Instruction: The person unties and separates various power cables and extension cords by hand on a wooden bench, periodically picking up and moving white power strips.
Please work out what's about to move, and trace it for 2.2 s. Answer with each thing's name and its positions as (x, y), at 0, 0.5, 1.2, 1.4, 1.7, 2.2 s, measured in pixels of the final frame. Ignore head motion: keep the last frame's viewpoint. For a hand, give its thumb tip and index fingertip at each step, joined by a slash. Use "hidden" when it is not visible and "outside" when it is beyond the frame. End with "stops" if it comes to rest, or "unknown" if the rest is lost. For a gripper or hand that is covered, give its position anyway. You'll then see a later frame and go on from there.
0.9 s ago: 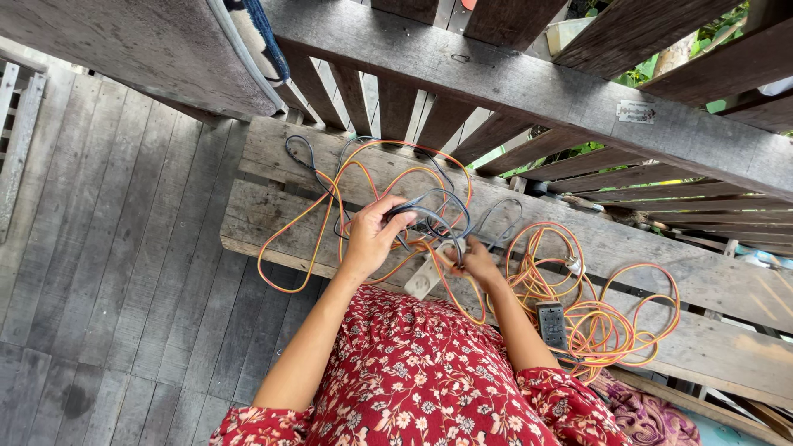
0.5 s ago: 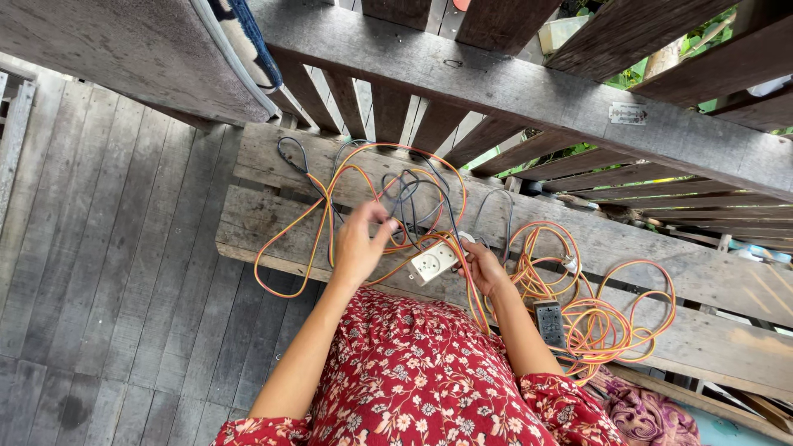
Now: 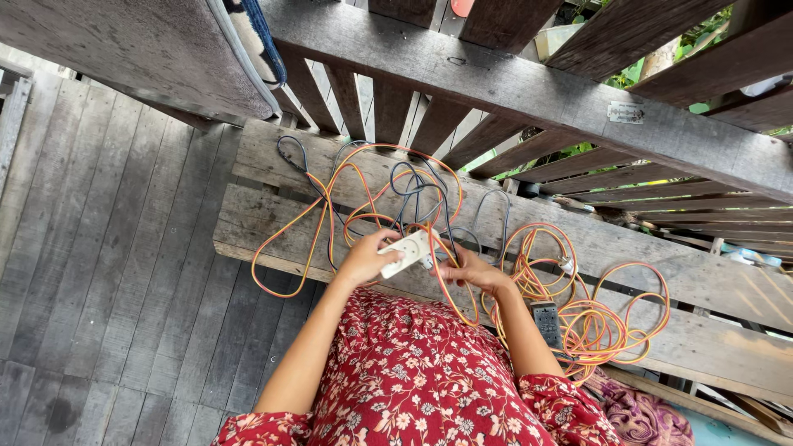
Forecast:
white power strip: (408, 251) (369, 248) (365, 227) (425, 249) (436, 252) (411, 296)
dark blue-grey cable: (421, 202) (472, 217) (498, 207) (555, 222) (659, 296) (448, 245)
orange extension cord: (396, 223) (359, 224) stops
left hand: (400, 257)/(397, 238) (345, 255)/(357, 229) (376, 264)/(372, 224) (424, 278)/(430, 244) (436, 281)/(455, 238) (422, 323)/(419, 286)
right hand: (438, 273)/(439, 244) (507, 231)/(520, 210) (464, 256)/(458, 254) (529, 263)/(505, 263) (602, 250)/(578, 248) (476, 295)/(507, 256)

